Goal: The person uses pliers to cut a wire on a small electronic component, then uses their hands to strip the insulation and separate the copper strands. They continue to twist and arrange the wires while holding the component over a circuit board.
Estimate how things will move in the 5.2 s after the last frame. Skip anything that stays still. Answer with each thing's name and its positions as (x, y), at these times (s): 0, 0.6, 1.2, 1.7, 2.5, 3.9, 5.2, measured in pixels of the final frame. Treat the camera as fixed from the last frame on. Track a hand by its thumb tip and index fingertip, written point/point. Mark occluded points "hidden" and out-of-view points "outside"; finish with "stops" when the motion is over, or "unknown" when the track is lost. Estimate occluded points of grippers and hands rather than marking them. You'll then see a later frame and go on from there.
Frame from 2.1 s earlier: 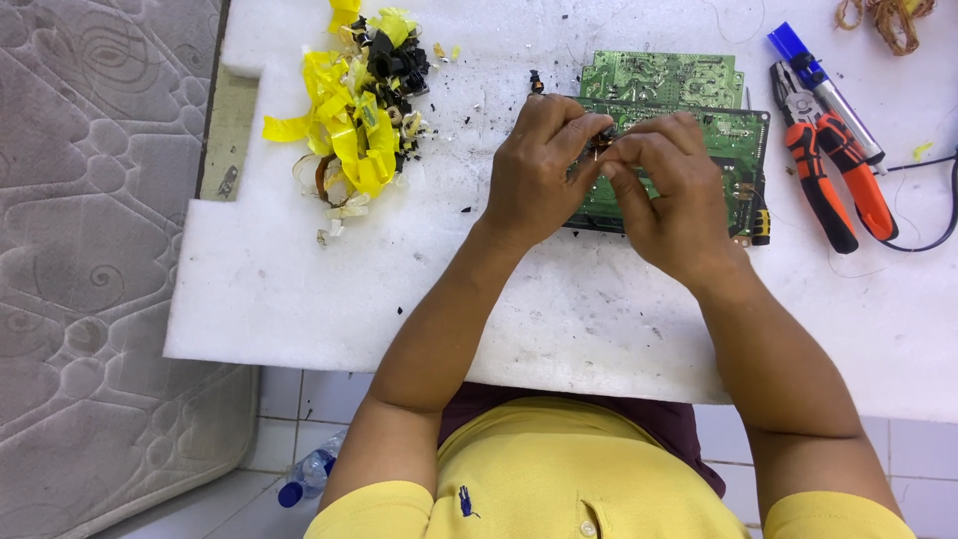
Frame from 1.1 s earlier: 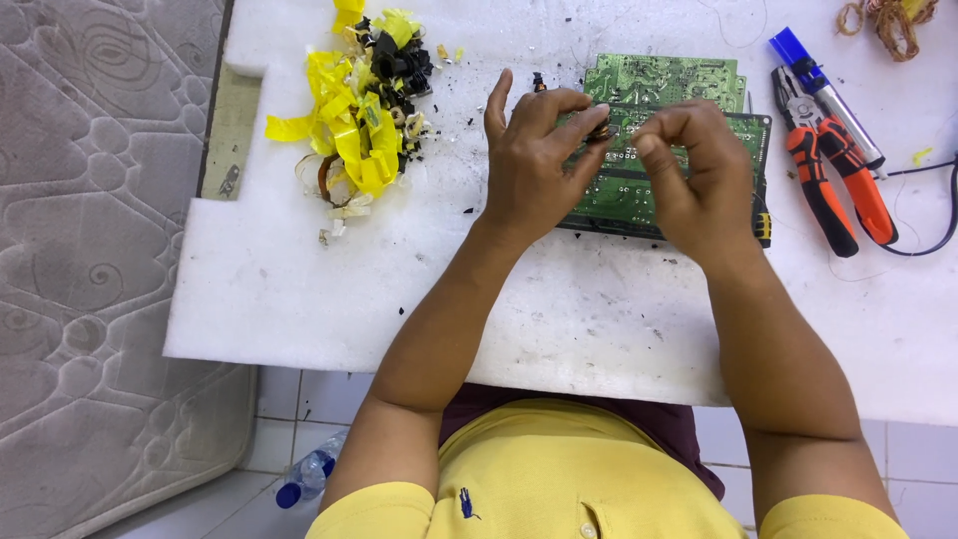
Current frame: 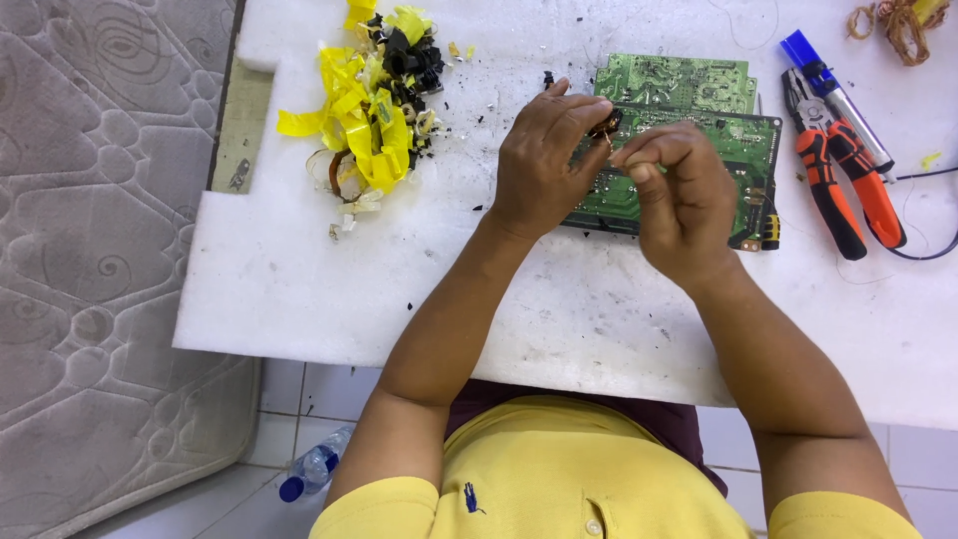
small black coil with copper wire: (605, 124) (598, 122) (623, 135) (624, 142) (621, 140) (633, 151) (621, 142)
left hand: (609, 132)/(607, 107) (608, 121)/(603, 99) (635, 145)/(618, 102) (632, 143)/(628, 122) (624, 137)/(625, 120) (639, 159)/(639, 128) (615, 139)/(626, 106)
right hand: (641, 161)/(634, 164) (629, 140)/(632, 115) (681, 103)/(675, 103) (675, 124)/(675, 125) (658, 131)/(665, 123) (655, 128)/(652, 130) (620, 148)/(644, 127)

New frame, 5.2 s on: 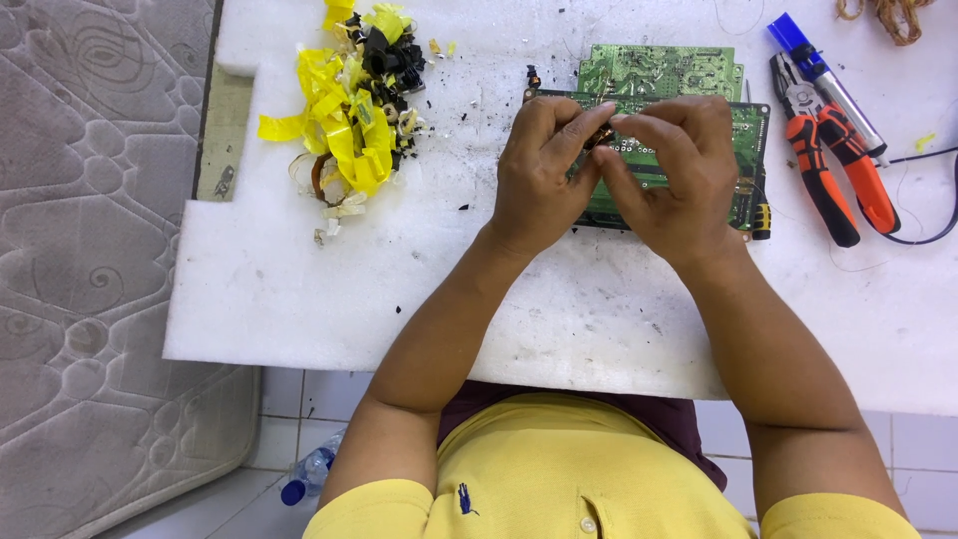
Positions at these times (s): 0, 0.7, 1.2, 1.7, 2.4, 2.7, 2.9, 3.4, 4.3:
left hand: (597, 133)/(605, 100) (587, 137)/(601, 103) (625, 146)/(620, 110) (629, 147)/(623, 111) (619, 152)/(620, 124) (618, 154)/(615, 123) (619, 157)/(620, 126) (618, 163)/(618, 131) (605, 164)/(635, 122)
right hand: (600, 143)/(622, 121) (588, 149)/(607, 134) (637, 115)/(643, 125) (637, 116)/(647, 125) (726, 100)/(738, 89) (722, 116)/(688, 113) (721, 116)/(684, 117) (628, 156)/(639, 133) (644, 139)/(644, 140)

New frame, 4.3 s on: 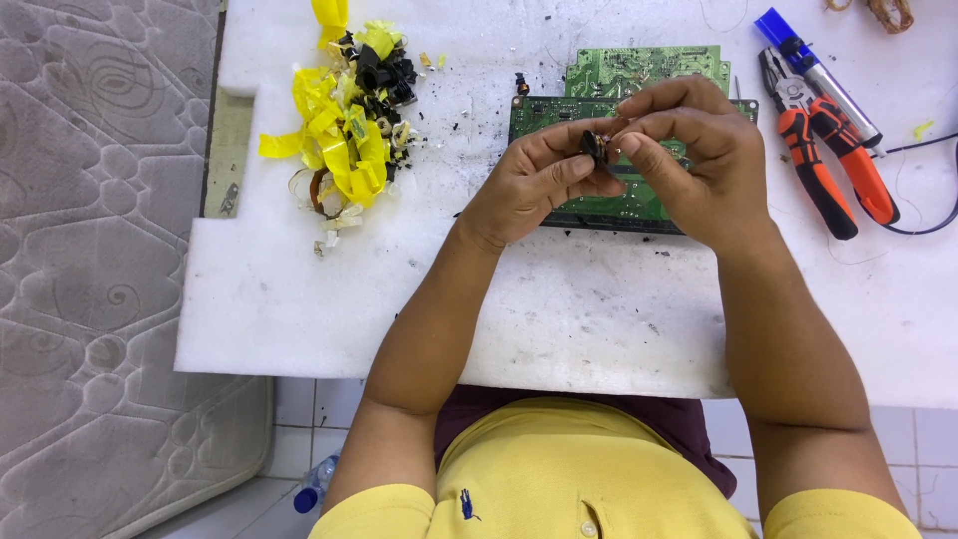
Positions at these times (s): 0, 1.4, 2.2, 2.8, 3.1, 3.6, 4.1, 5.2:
small black coil with copper wire: (594, 147) (531, 99) (575, 129) (562, 120) (561, 118) (556, 113) (612, 146) (581, 143)
left hand: (586, 165)/(615, 122) (523, 106)/(552, 99) (570, 134)/(594, 124) (556, 120)/(562, 116) (553, 118)/(558, 116) (550, 115)/(547, 95) (570, 150)/(574, 84) (568, 138)/(592, 121)
right hand: (621, 139)/(622, 140) (637, 132)/(633, 129) (603, 140)/(607, 125) (597, 149)/(602, 146) (606, 142)/(609, 142) (570, 170)/(577, 173) (651, 112)/(652, 122) (621, 148)/(620, 149)

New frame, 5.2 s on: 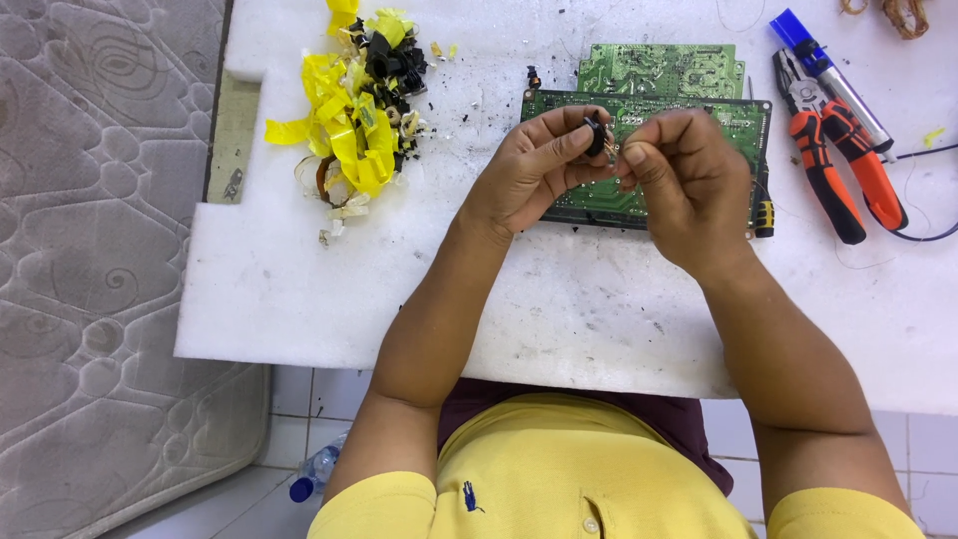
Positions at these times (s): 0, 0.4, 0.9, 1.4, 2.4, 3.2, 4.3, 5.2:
small black coil with copper wire: (596, 138) (590, 132) (591, 137) (600, 164) (600, 145) (612, 140) (614, 128) (618, 146)
left hand: (582, 133)/(607, 116) (577, 134)/(608, 107) (578, 139)/(607, 107) (594, 176)/(617, 139) (605, 156)/(610, 124) (611, 148)/(617, 108) (590, 127)/(594, 120) (620, 149)/(617, 129)
right hand: (637, 143)/(635, 145) (637, 155)/(646, 125) (611, 152)/(619, 142) (614, 155)/(632, 149) (636, 131)/(639, 108) (630, 147)/(623, 113) (635, 127)/(633, 119) (620, 132)/(625, 132)

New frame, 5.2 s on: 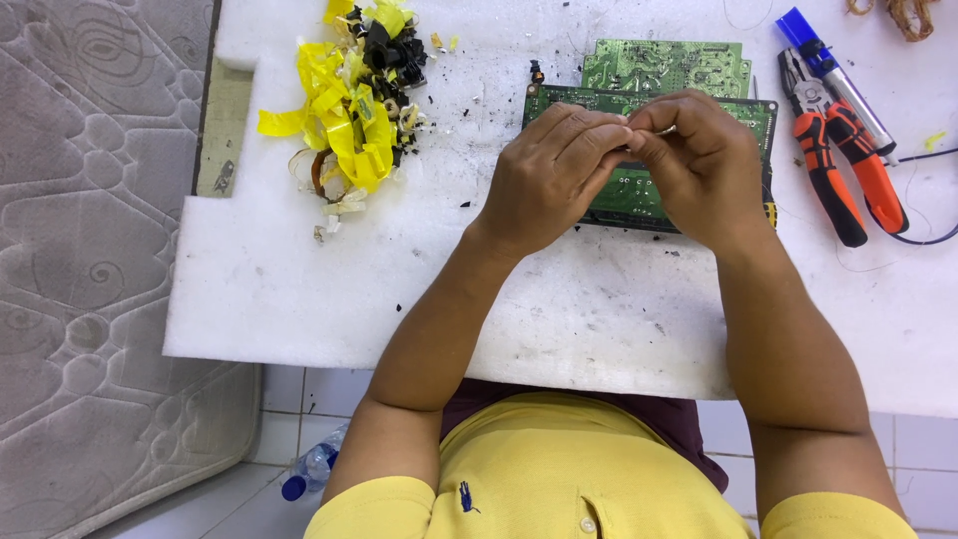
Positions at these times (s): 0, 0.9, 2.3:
small black coil with copper wire: (626, 145) (616, 140) (597, 133)
left hand: (628, 148)/(627, 128) (615, 150)/(540, 25) (596, 142)/(552, 25)
right hand: (628, 131)/(633, 132) (651, 141)/(644, 131) (621, 170)/(636, 152)

